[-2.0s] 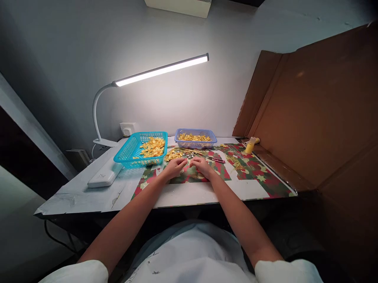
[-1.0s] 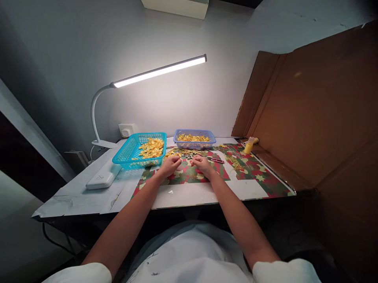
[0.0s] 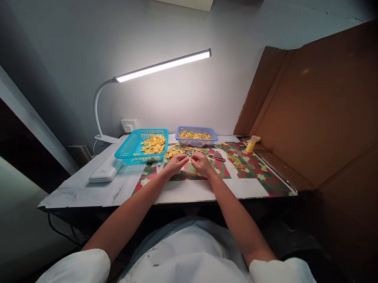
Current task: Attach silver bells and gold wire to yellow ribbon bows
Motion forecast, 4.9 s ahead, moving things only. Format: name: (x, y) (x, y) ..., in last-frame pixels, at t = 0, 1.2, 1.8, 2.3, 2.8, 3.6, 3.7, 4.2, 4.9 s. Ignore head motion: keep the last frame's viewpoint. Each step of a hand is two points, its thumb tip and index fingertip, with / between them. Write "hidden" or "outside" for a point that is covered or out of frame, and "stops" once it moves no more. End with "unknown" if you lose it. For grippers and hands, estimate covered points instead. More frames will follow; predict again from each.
red-handled snips: (217, 158) hidden (191, 157) (203, 159) (216, 161) stops
left hand: (190, 158)/(182, 163) (184, 151)/(184, 155) (187, 153)/(186, 157) (183, 148)/(183, 153) (204, 169)/(201, 174) (194, 163)/(196, 162) (186, 154)/(186, 151) (187, 150)/(185, 146) (189, 156)/(187, 153)

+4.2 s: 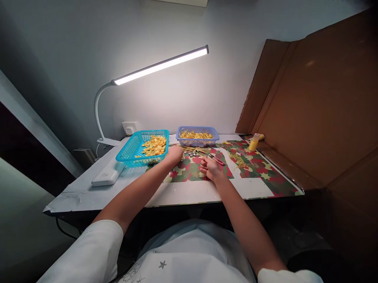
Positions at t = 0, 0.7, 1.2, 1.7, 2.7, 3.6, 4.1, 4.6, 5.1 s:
yellow ribbon bow: hidden (188, 155) (191, 158) (190, 158) (191, 159) (192, 157) (193, 159) (193, 162) (191, 165)
left hand: (188, 150)/(187, 146) (190, 156)/(188, 154) (191, 161)/(191, 152) (190, 161)/(191, 152) (190, 162)/(191, 153) (192, 163)/(193, 154) (193, 163)/(194, 154) (195, 166)/(198, 159) (190, 169)/(195, 163)
right hand: (203, 151)/(206, 161) (197, 154)/(200, 159) (193, 161)/(194, 164) (194, 160)/(194, 163) (194, 160)/(194, 163) (192, 159)/(193, 162) (196, 157)/(196, 156) (194, 159)/(193, 162) (221, 146)/(218, 148)

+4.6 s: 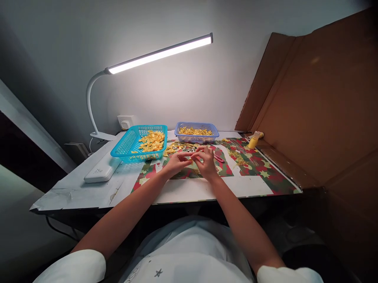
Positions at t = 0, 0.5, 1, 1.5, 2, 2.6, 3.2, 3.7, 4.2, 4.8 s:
yellow ribbon bow: (193, 159) (190, 162) (189, 163) (189, 163) (189, 163) (189, 163) (189, 163) (195, 166) (193, 156) (193, 155)
small silver bell: hidden hidden hidden hidden (191, 154) (192, 155) (192, 154) hidden hidden (196, 168)
left hand: (194, 164)/(197, 155) (188, 166)/(194, 160) (180, 159)/(183, 154) (182, 157)/(184, 158) (192, 155)/(193, 153) (192, 157)/(190, 155) (191, 153)/(191, 154) (195, 167)/(191, 166) (192, 156)/(189, 155) (193, 158)/(189, 156)
right hand: (193, 156)/(192, 159) (221, 144)/(218, 145) (209, 147)/(209, 147) (204, 148)/(204, 151) (193, 158)/(194, 157) (194, 157)/(196, 156) (192, 157)/(192, 159) (198, 151)/(196, 156) (198, 153)/(200, 161) (195, 158)/(198, 164)

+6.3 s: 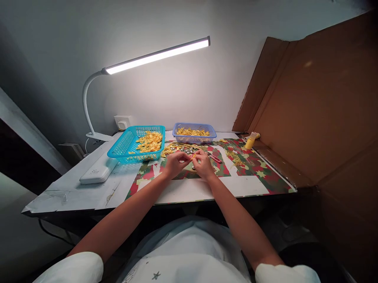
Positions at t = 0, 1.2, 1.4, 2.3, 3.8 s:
yellow ribbon bow: (193, 157) (193, 161) (192, 162) (192, 165) (191, 173)
left hand: (191, 160)/(190, 161) (190, 160)/(190, 163) (191, 161)/(190, 165) (192, 163)/(191, 165) (194, 187)/(193, 180)
right hand: (193, 158)/(195, 164) (193, 156)/(192, 157) (190, 159)/(190, 161) (221, 145)/(219, 149) unknown

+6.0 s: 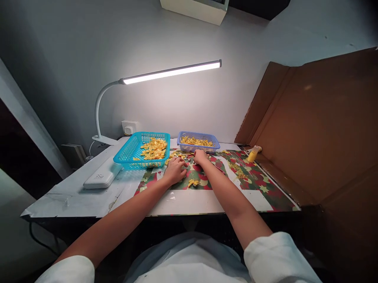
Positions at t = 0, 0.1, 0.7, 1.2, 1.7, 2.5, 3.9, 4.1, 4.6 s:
left hand: (185, 169)/(187, 168) (185, 170)/(187, 169) (185, 169)/(187, 169) (190, 162)/(189, 156) (190, 158)/(188, 166) (195, 159)/(194, 159) (194, 160)/(193, 165) stops
right hand: (192, 156)/(195, 154) (193, 157)/(195, 154) (193, 157)/(195, 154) (204, 152)/(200, 151) (203, 159)/(199, 161) (197, 158)/(197, 160) stops

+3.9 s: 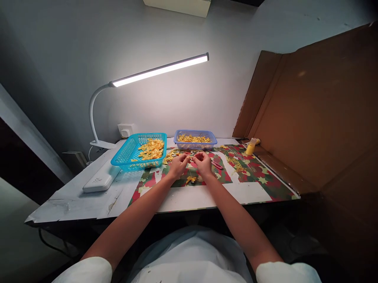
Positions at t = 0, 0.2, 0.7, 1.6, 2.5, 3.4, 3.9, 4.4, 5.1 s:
yellow ribbon bow: (191, 179) (191, 179) (191, 179) (191, 179) (191, 179) (191, 179) (193, 180) (192, 169) (190, 166)
thin gold wire: (191, 156) (192, 156) (193, 156) (191, 155) (193, 157) (192, 159) (193, 162) stops
left hand: (190, 157)/(190, 162) (189, 157)/(189, 163) (190, 158)/(192, 163) (190, 156)/(192, 159) (192, 158)/(191, 161) (190, 159)/(190, 162) (191, 182)/(187, 182) (193, 173)/(188, 174) (193, 170)/(187, 170)
right hand: (191, 156)/(196, 157) (192, 157)/(195, 156) (193, 155)/(196, 156) (191, 156)/(192, 156) (194, 157)/(193, 159) (194, 159)/(194, 161) (195, 162)/(195, 164) (194, 164)/(197, 168) (194, 167)/(193, 169)

